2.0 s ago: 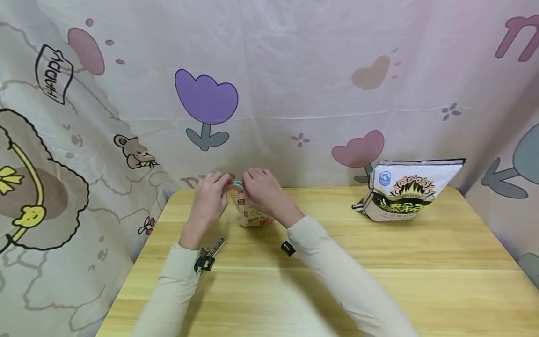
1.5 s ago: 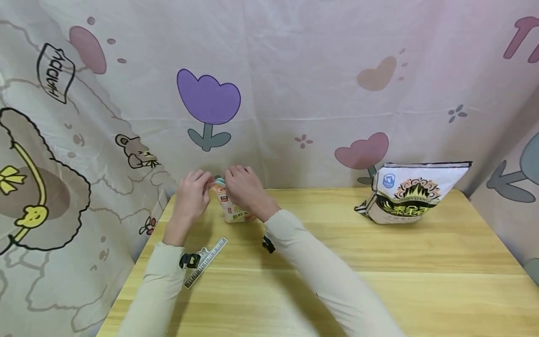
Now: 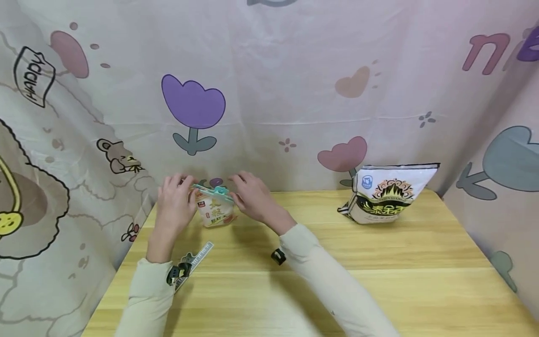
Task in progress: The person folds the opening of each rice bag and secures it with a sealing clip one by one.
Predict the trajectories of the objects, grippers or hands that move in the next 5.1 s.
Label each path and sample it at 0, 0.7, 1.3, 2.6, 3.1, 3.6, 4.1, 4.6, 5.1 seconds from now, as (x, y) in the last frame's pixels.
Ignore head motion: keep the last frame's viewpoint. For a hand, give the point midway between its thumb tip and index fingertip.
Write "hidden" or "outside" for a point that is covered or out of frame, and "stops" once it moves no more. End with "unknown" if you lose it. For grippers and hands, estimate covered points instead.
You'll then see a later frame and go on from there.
large white rice bag: (387, 195) (387, 195) (387, 195) (387, 195) (388, 195) (392, 197) (392, 199) (382, 203) (361, 211)
left hand: (188, 187) (237, 197) (285, 200) (374, 173) (386, 171) (387, 174) (385, 179) (372, 181) (351, 188)
right hand: (223, 186) (278, 198) (331, 201) (414, 177) (405, 170) (404, 172) (402, 174) (391, 177) (368, 184)

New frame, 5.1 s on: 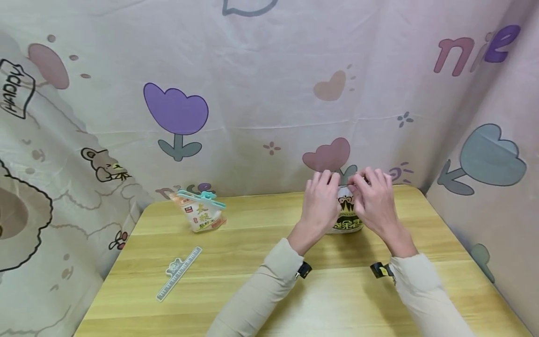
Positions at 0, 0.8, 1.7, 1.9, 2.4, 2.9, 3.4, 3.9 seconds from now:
large white rice bag: (345, 210) (304, 224) (275, 232) (274, 232) (277, 228) (274, 229) stops
left hand: (332, 188) (292, 202) (262, 209) (262, 208) (249, 209) (249, 212) (243, 217) (240, 222)
right hand: (348, 184) (305, 200) (273, 207) (274, 207) (281, 202) (262, 210) (261, 207) (257, 212)

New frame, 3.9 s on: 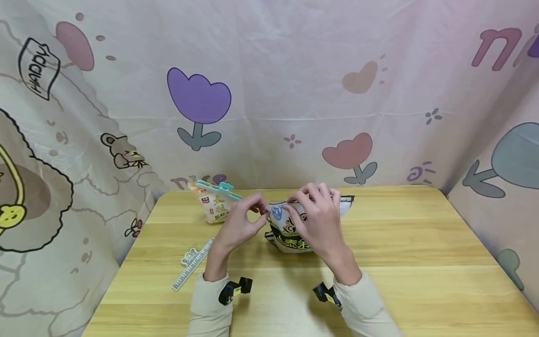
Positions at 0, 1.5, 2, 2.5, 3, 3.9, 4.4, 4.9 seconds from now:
left hand: (262, 215) (280, 207) (281, 207) (281, 206) (274, 211) (263, 216) (271, 213) (281, 204)

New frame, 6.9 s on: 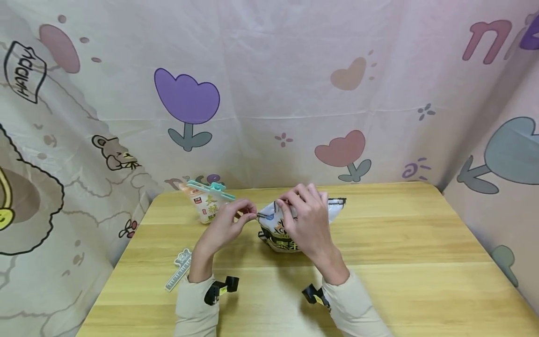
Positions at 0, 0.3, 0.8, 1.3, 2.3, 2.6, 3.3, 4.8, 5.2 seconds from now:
left hand: (250, 217) (250, 217) (250, 217) (247, 213) (231, 214) (226, 219) (206, 224) (185, 239) (183, 242)

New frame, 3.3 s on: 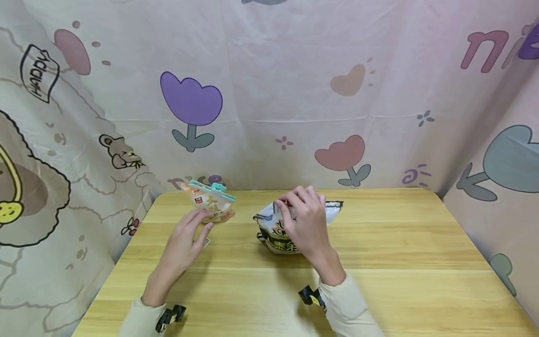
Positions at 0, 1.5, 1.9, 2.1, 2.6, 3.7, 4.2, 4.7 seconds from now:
long white sealing clip: (205, 243) (205, 243) (205, 243) (205, 243) (205, 243) (187, 266) stops
left hand: (206, 223) (185, 237) (183, 240) (183, 242) (185, 248) (183, 254) stops

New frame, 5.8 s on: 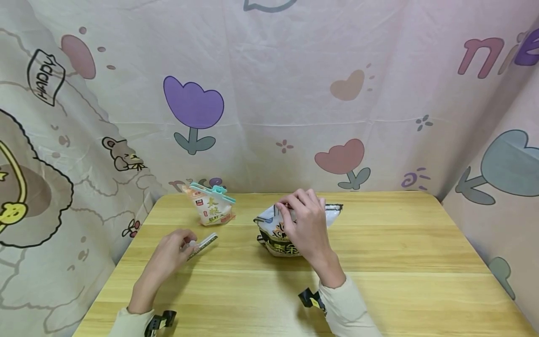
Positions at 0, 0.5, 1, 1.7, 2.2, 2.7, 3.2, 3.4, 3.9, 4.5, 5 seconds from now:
long white sealing clip: (197, 249) (200, 245) (205, 237) (209, 228) (215, 221) (224, 216) (233, 212) (236, 212) (237, 210) (246, 210) (250, 212)
left hand: (188, 247) (190, 242) (194, 235) (198, 222) (203, 216) (212, 211) (220, 207) (224, 206) (224, 204) (233, 204) (239, 206)

